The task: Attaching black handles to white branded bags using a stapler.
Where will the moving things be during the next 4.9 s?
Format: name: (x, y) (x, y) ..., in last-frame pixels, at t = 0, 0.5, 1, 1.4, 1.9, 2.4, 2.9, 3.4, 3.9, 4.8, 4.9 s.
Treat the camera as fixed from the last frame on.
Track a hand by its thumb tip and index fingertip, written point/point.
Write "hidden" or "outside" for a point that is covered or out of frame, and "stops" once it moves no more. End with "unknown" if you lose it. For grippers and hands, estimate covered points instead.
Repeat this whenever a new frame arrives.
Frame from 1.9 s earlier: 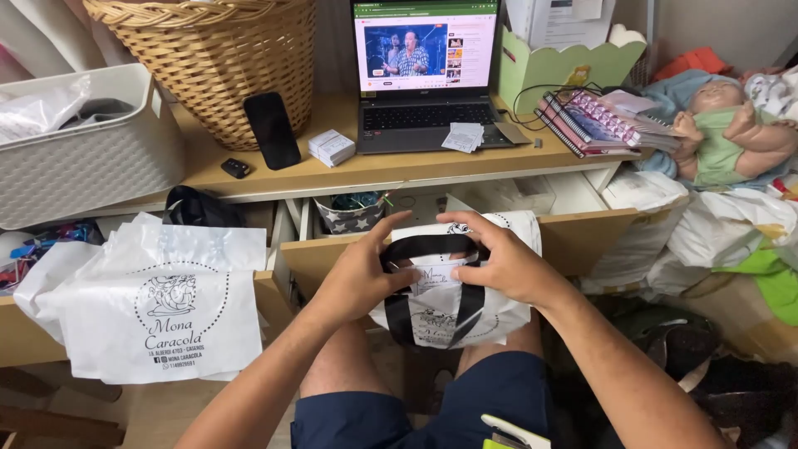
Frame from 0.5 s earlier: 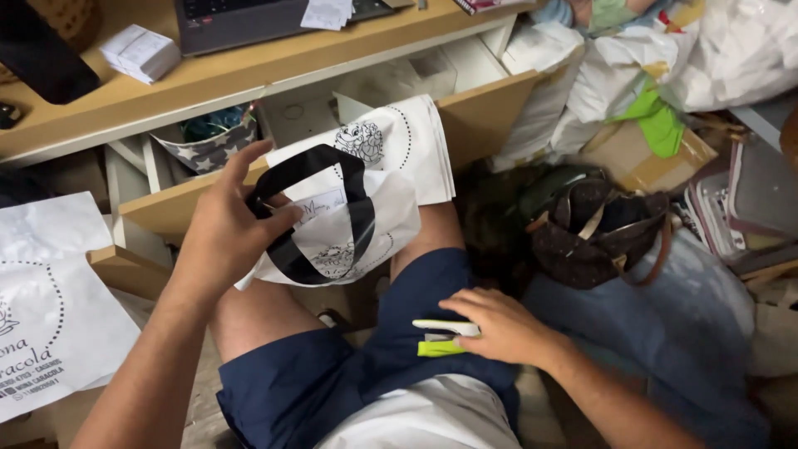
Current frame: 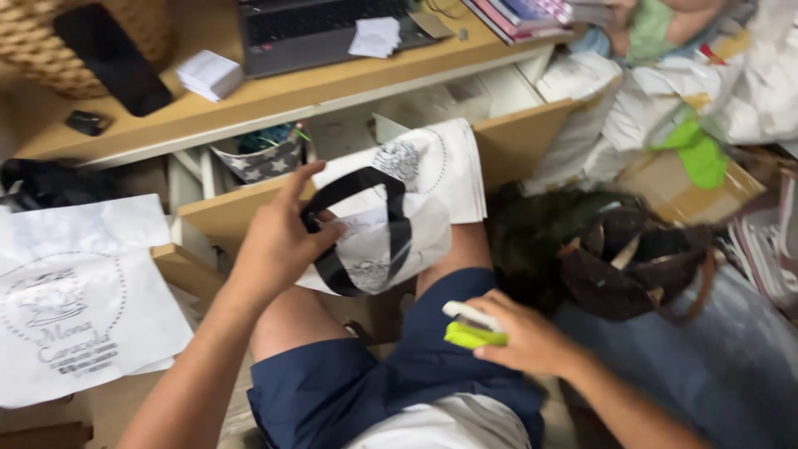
white printed bag with black handles: (372, 243) (347, 245) (341, 257) (343, 256) (343, 258) (339, 252) (288, 317) (271, 363) (247, 361) (82, 289) (78, 298)
lime green and white stapler: (476, 327) (415, 206) (352, 207) (350, 211) (350, 197) (503, 288) (637, 315) (459, 343) hidden hidden hidden
left hand: (336, 230)/(324, 165) (331, 226)/(316, 159) (333, 224)/(318, 156) (336, 226)/(319, 156) (329, 225)/(313, 160) (318, 226)/(291, 163) (219, 332)/(172, 275) (234, 337)/(207, 279) outside outside outside
right hand: (476, 352)/(462, 306) (432, 229)/(401, 171) (382, 222)/(373, 182) (376, 221)/(372, 187) (376, 214)/(362, 171) (501, 304)/(499, 255) (617, 331)/(637, 278) (465, 343)/(444, 310) (312, 259)/(300, 249) (128, 268)/(116, 239) (122, 288)/(132, 254)

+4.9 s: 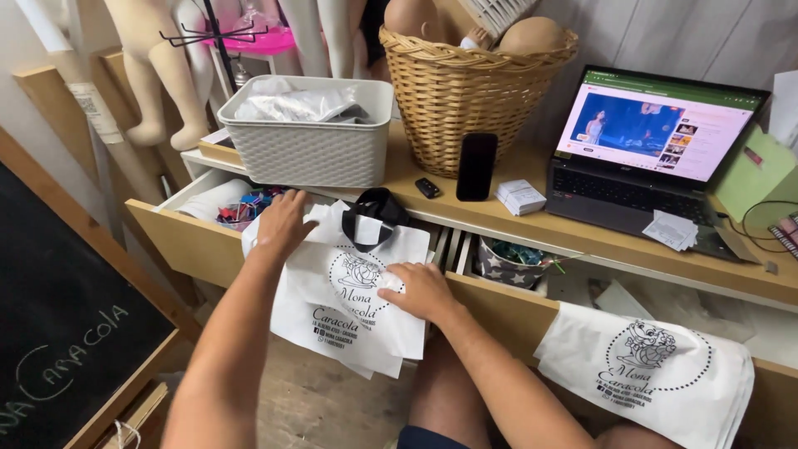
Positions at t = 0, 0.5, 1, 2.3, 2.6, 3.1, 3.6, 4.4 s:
white printed bag with black handles: (355, 281) (345, 280) stops
white printed bag with black handles: (646, 370) (646, 370) (627, 361) (610, 365) (597, 371) (587, 415) outside outside
left hand: (312, 225)/(307, 202) (331, 264)/(333, 237) (536, 303)/(536, 286) (552, 337)/(555, 332) (545, 352)/(547, 346) (519, 393)/(511, 357) (489, 404)/(486, 356) outside
right hand: (375, 290)/(386, 271) (382, 289)/(397, 261) (637, 296)/(640, 283) (661, 356)/(683, 351) (654, 360)/(667, 379) (650, 446)/(652, 422) outside outside

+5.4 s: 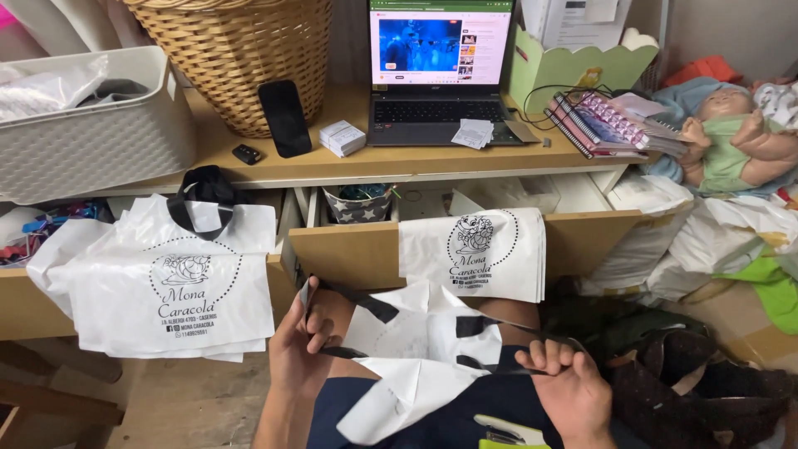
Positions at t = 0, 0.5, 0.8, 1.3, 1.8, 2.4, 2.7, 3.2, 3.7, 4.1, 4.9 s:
white printed bag with black handles: (418, 355) (400, 363) (401, 360) (415, 358) (404, 359) (397, 359) (395, 359) (397, 371) (417, 354) (446, 331) (413, 324)
left hand: (299, 299)/(316, 280) (429, 323)/(431, 297) (431, 341)/(436, 286) (409, 329)/(385, 295) (397, 366)/(395, 355) (408, 339)/(408, 320) (417, 357)/(413, 329) (419, 373)/(415, 350) (403, 335)/(399, 318) (396, 307)/(393, 296) (445, 381)/(448, 368)
right hand: (581, 356)/(567, 365) (488, 313)/(483, 285) (439, 362)/(426, 272) (455, 329)/(442, 276) (428, 355)/(411, 329) (433, 363)/(434, 354) (410, 370)/(408, 356) (369, 365)/(371, 346) (394, 346)/(393, 345) (506, 353)/(515, 352) (463, 330)/(471, 331)

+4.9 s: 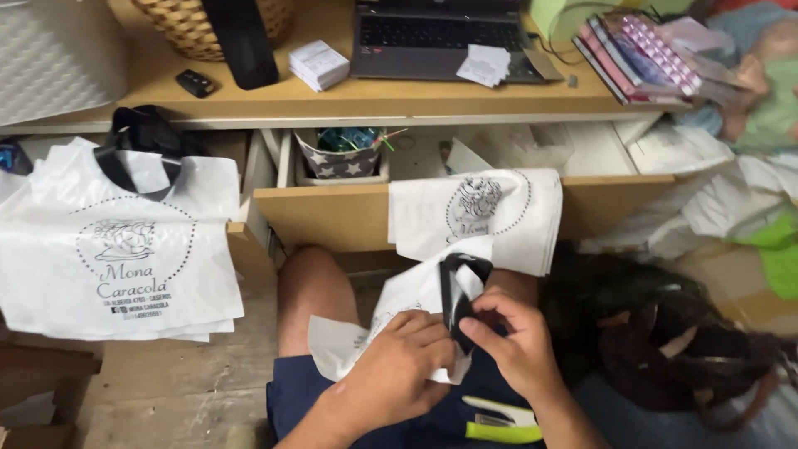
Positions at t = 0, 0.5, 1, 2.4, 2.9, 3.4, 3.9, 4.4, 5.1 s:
white printed bag with black handles: (405, 318) (436, 318) (434, 315) (430, 292) (439, 296) (432, 290) (457, 248) (460, 237) (463, 252)
left hand: (440, 382)/(445, 372) (440, 275)/(435, 258) (446, 290)/(459, 256) (385, 280)/(417, 206) (397, 266)/(409, 265) (418, 275)/(421, 252) (420, 267)/(417, 242) (428, 255)/(427, 235) (432, 276)/(422, 244)
right hand: (462, 320)/(471, 320) (501, 323)/(494, 318) (568, 336)/(553, 300) (479, 272)/(474, 274) (495, 266)/(515, 243) (495, 246)/(515, 227) (482, 105)/(479, 96) (487, 81)/(483, 93) (504, 67)/(502, 54)

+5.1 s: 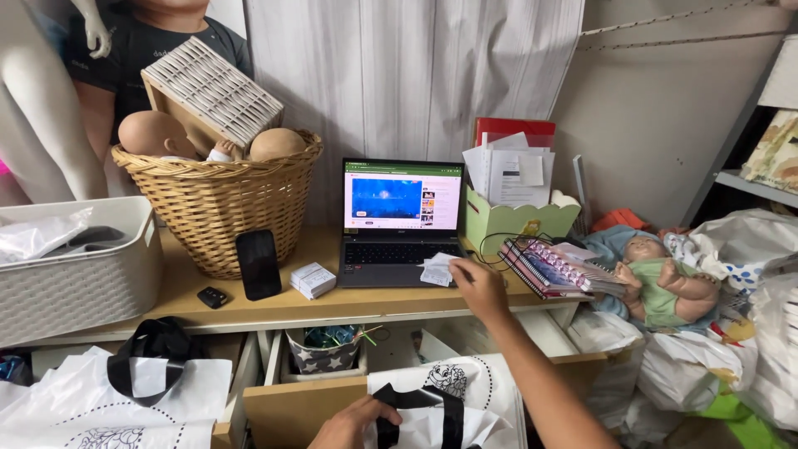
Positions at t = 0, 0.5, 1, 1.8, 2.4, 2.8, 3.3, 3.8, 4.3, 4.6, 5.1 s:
lime green and white stapler: outside outside outside outside outside outside outside outside outside (499, 413) (440, 417)
white printed bag with black handles: (436, 422) outside outside outside outside outside outside outside outside outside outside
small white printed card: (443, 263) (460, 373) (435, 425) (431, 429) (436, 434) (430, 425) (416, 431) (421, 439) (428, 438) (430, 434) (427, 431)
left hand: outside/(401, 422) outside/(407, 419) (420, 442)/(405, 422) (412, 445)/(387, 435) (420, 448)/outside (409, 431)/(379, 441) (397, 443)/outside outside outside (412, 444)/outside (414, 436)/(370, 448)
right hand: (452, 268)/(450, 260) (473, 363)/(472, 325) (441, 425)/(412, 394) (439, 442)/(404, 378) (446, 432)/(411, 378) (444, 427)/(414, 376) outside outside outside outside/(487, 382) (475, 441)/(437, 389)

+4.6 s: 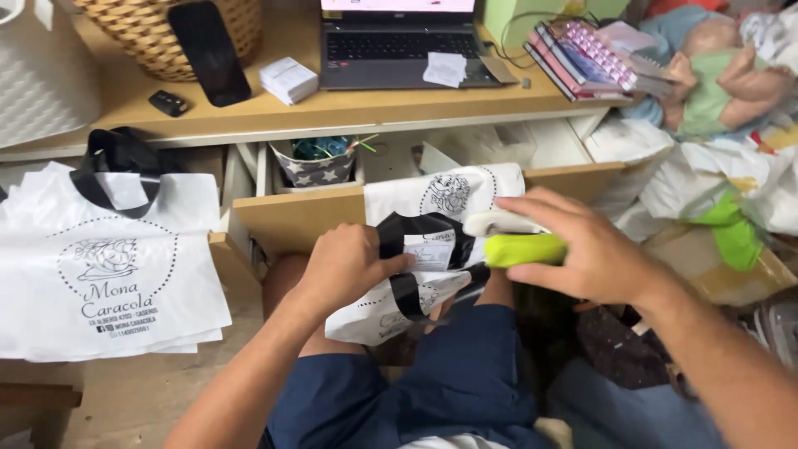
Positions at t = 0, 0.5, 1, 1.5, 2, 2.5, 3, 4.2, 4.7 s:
lime green and white stapler: (514, 238) (443, 241) (436, 249) (438, 239) (490, 375) (486, 400) (486, 400) hidden hidden
white printed bag with black handles: (401, 287) (391, 291) (396, 294) (396, 295) (403, 269) (424, 269) (416, 256) (157, 321) (97, 243)
small white printed card: (429, 251) (426, 248) (425, 251) (428, 247) (425, 231) (424, 224) hidden hidden hidden
left hand: (411, 260)/(360, 270) (413, 253)/(368, 263) (410, 252)/(377, 270) (415, 254)/(382, 265) (410, 246)/(357, 251) (416, 234)/(398, 244) (333, 203)/(337, 209) outside outside
right hand: (512, 274)/(495, 202) (476, 258)/(438, 210) (469, 264)/(456, 228) (472, 259)/(448, 215) (507, 406)/(490, 349) (507, 238)/(516, 186) (498, 188)/(495, 183) (307, 262)/(282, 216) (226, 201)/(215, 171)

